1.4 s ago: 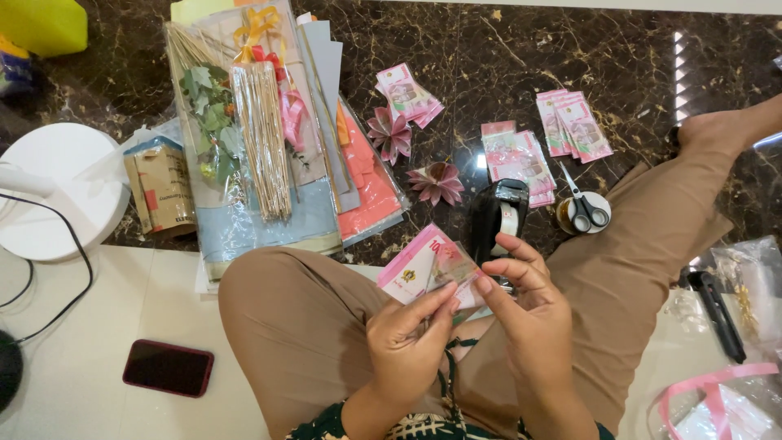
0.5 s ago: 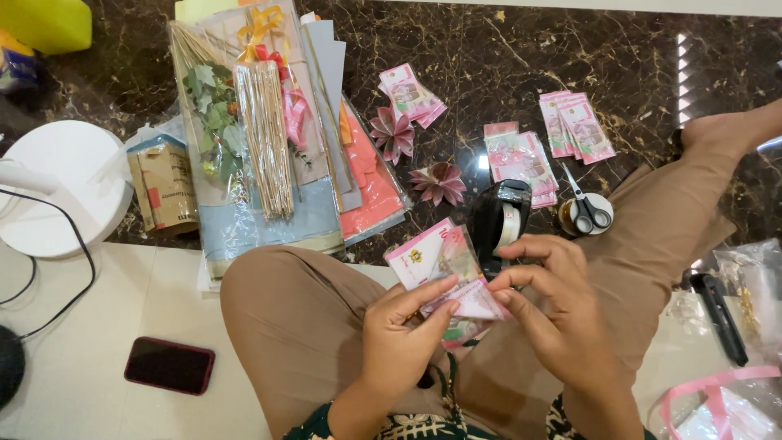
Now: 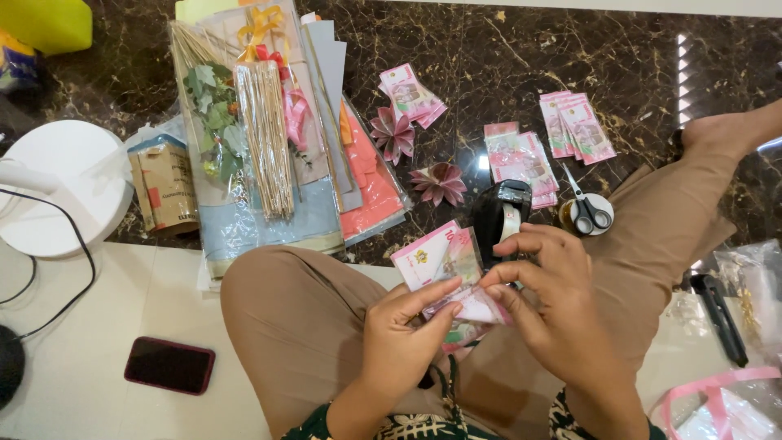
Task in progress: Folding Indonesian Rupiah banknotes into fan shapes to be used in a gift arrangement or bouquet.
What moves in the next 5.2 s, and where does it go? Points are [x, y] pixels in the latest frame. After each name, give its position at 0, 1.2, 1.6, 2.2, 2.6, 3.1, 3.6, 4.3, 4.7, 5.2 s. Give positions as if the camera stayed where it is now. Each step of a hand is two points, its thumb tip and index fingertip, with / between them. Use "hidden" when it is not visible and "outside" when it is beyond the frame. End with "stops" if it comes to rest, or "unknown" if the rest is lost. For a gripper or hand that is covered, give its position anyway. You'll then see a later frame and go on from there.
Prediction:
bunch of pink rupiah banknotes in clear sleeves: [450, 282] [451, 289] [452, 283] [449, 276] [451, 281] [448, 278] [471, 292] [450, 279] stops
left hand: [452, 314]/[455, 282] [449, 312]/[451, 281] [456, 320]/[458, 289] [457, 317]/[461, 290] [458, 317]/[459, 287] [453, 317]/[438, 254] [461, 322]/[452, 253] [437, 301]/[445, 270] stops
right hand: [495, 295]/[487, 286] [521, 285]/[480, 277] [505, 300]/[497, 252] [489, 299]/[477, 288] [497, 289]/[483, 274] [507, 333]/[517, 261] [499, 292]/[510, 250] [509, 288]/[515, 275] [509, 288]/[523, 278] [509, 299]/[527, 283]

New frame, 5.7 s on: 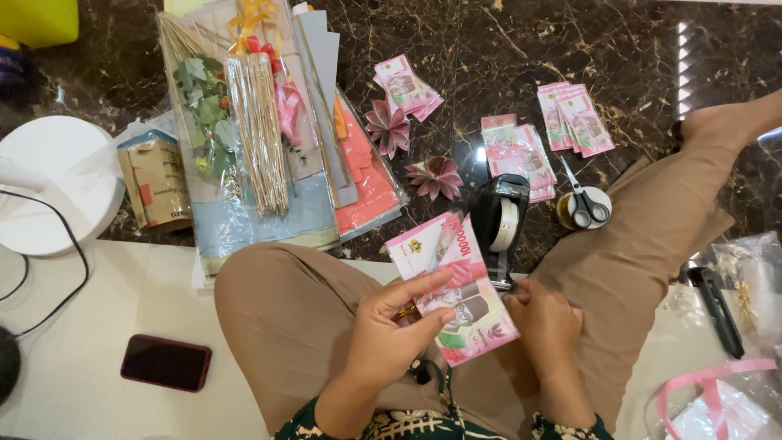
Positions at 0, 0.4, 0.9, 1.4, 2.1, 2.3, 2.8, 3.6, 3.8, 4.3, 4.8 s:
bunch of pink rupiah banknotes in clear sleeves: [455, 287] [461, 293] [467, 298] [462, 297] [456, 290] [457, 291] [457, 291] [454, 289] [455, 290] [457, 289] [450, 284]
left hand: [448, 319]/[449, 279] [454, 329]/[460, 295] [451, 332]/[471, 322] [456, 324]/[465, 293] [452, 317]/[461, 286] [453, 317]/[459, 288] [453, 317]/[459, 286] [454, 317]/[460, 285] [451, 318]/[460, 286] [453, 311]/[459, 284] [448, 305]/[453, 276]
right hand: [511, 299]/[520, 286] [546, 295]/[562, 274] [503, 297]/[541, 254] [520, 308]/[517, 295] [510, 309]/[504, 306] [502, 300]/[496, 293] [494, 294]/[489, 287] [487, 296]/[489, 282] [485, 297]/[506, 269] [490, 292]/[497, 268] [499, 286]/[498, 270]

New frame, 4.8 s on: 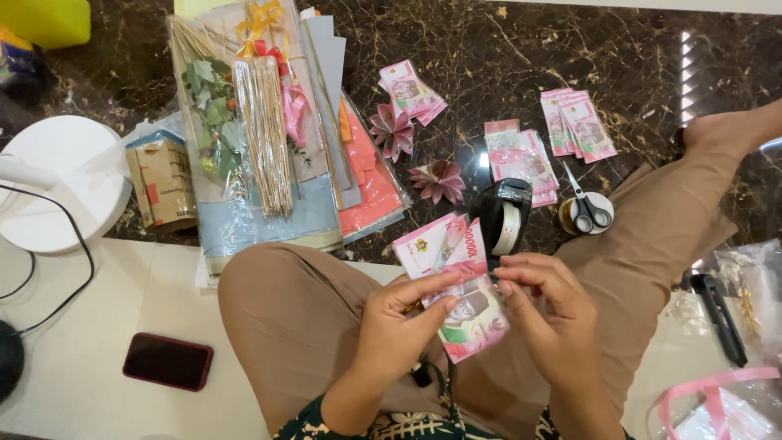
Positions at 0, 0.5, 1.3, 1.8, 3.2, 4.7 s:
bunch of pink rupiah banknotes in clear sleeves: [453, 287] [453, 283] [456, 294] [448, 286] [442, 271] [449, 281]
left hand: [452, 307]/[457, 279] [456, 315]/[462, 284] [452, 317]/[459, 286] [439, 302]/[443, 269] [439, 313]/[445, 265] [449, 303]/[454, 285]
right hand: [502, 289]/[501, 274] [490, 289]/[503, 272] [491, 298]/[496, 291] [553, 300]/[556, 290] [469, 334]/[489, 324] [483, 287]/[518, 243]

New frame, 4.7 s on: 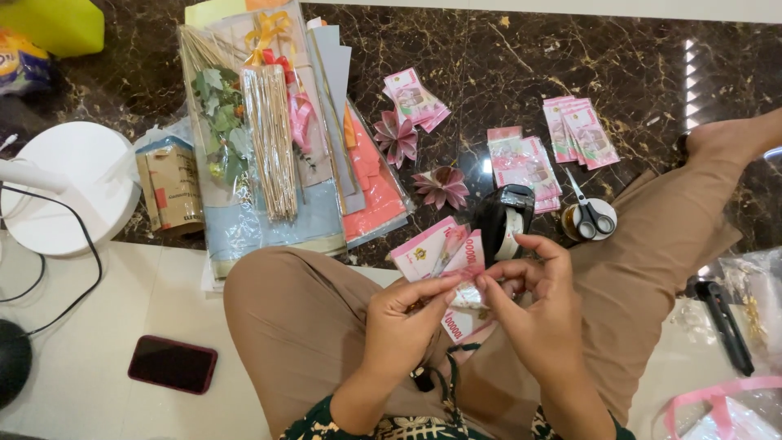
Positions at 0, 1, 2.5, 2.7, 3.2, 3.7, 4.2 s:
bunch of pink rupiah banknotes in clear sleeves: [451, 277] [457, 281] [459, 295] stops
left hand: [451, 299]/[456, 282] [467, 322]/[462, 287] [458, 330]/[465, 291] [459, 329]/[466, 291] [460, 330]/[463, 291] [458, 327]/[459, 289] [457, 325]/[459, 287]
right hand: [485, 284]/[520, 241] [497, 280]/[519, 243] [510, 305]/[505, 297] [507, 300]/[502, 290] [500, 292]/[498, 282] [503, 297]/[500, 287] [504, 297]/[509, 288]

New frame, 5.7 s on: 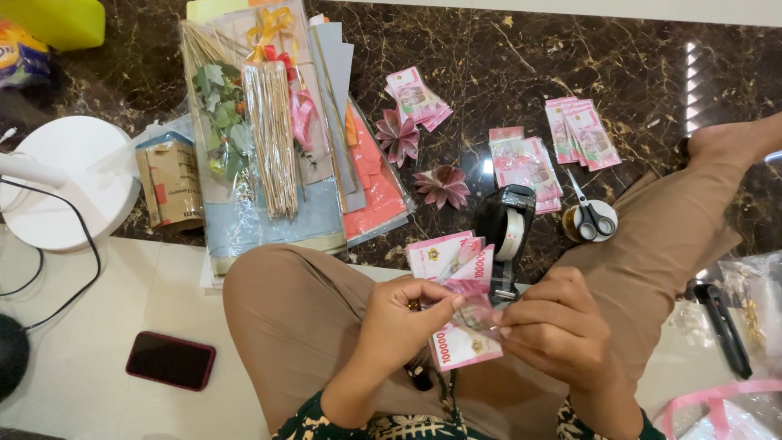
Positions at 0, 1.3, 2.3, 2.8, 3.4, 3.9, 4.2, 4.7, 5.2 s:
bunch of pink rupiah banknotes in clear sleeves: [459, 298] [458, 292] [454, 278] [455, 281] [457, 283] stops
left hand: [457, 305]/[453, 305] [463, 317]/[457, 300] [454, 314]/[458, 282] [447, 309]/[464, 285] [454, 307]/[463, 286] [451, 314]/[463, 298] [452, 310]/[464, 300] [444, 298]/[454, 278] [452, 315]/[450, 269]
right hand: [492, 327]/[511, 334] [491, 306]/[493, 273] [495, 306]/[495, 290] [486, 298]/[490, 291] [489, 297]/[494, 289] [488, 292]/[483, 282] [480, 295]/[480, 280] [517, 304]/[492, 287] [540, 315]/[526, 287]

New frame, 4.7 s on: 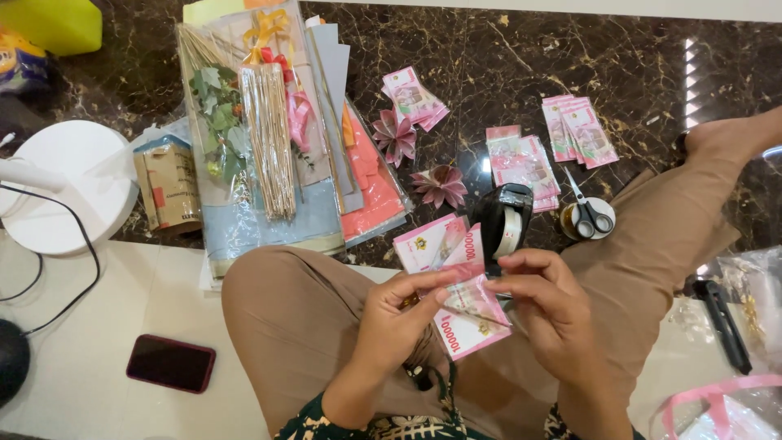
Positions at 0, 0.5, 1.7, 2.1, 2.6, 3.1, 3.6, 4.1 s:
bunch of pink rupiah banknotes in clear sleeves: [455, 285] [459, 286] [452, 303] [460, 283] [461, 275] [470, 290] [482, 300] [447, 260]
left hand: [443, 297]/[454, 278] [452, 314]/[449, 268] [437, 345]/[428, 319] [455, 321]/[456, 280] [449, 298]/[446, 254] [461, 306]/[464, 265] [459, 311]/[481, 290] [437, 282]/[449, 251]
right hand: [517, 303]/[492, 286] [539, 313]/[525, 286] [545, 372]/[550, 339] [488, 342]/[508, 309] [502, 306]/[517, 273] [501, 281]/[519, 253] [498, 265]/[523, 237] [483, 316]/[474, 306]

